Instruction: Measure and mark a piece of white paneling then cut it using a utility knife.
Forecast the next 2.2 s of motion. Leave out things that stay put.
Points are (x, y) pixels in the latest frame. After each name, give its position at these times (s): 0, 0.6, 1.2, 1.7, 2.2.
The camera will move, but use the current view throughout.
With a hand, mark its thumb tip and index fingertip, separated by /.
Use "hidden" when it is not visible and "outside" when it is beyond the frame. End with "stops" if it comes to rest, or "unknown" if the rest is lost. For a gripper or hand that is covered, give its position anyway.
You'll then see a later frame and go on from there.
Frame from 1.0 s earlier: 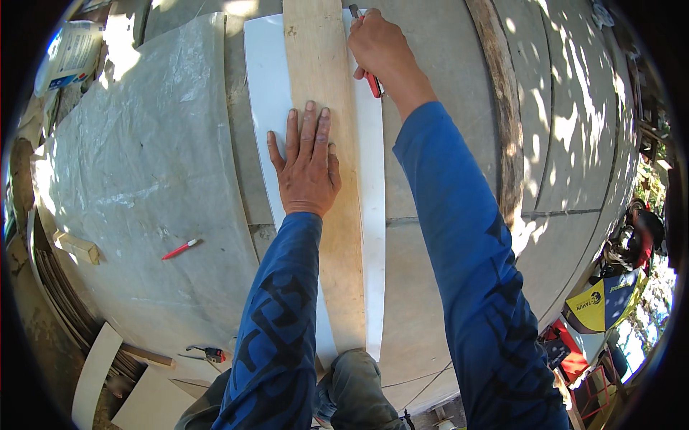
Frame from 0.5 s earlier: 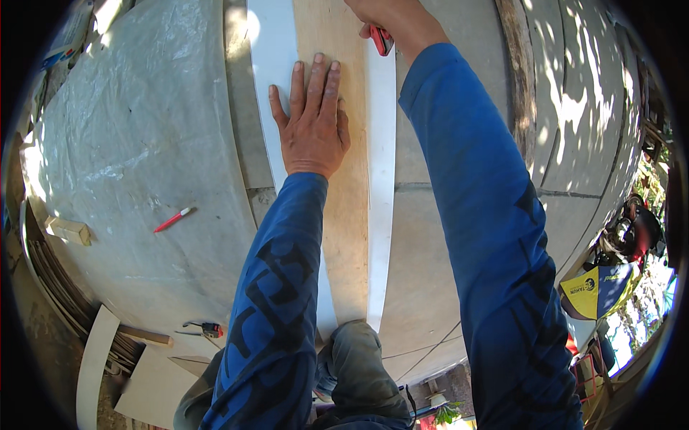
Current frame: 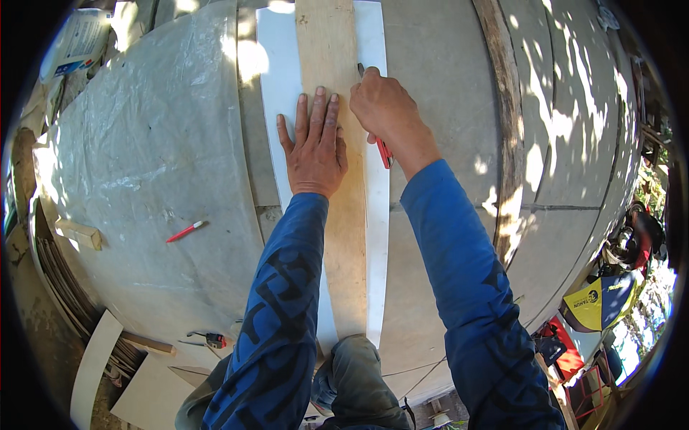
red utility knife: (376, 125) (370, 211) (371, 255) (366, 52) (369, 127)
right hand: (362, 85)/(372, 90) (362, 184)/(368, 180) (368, 249)/(375, 248) (351, 16)/(360, 24) (353, 74)/(362, 76)

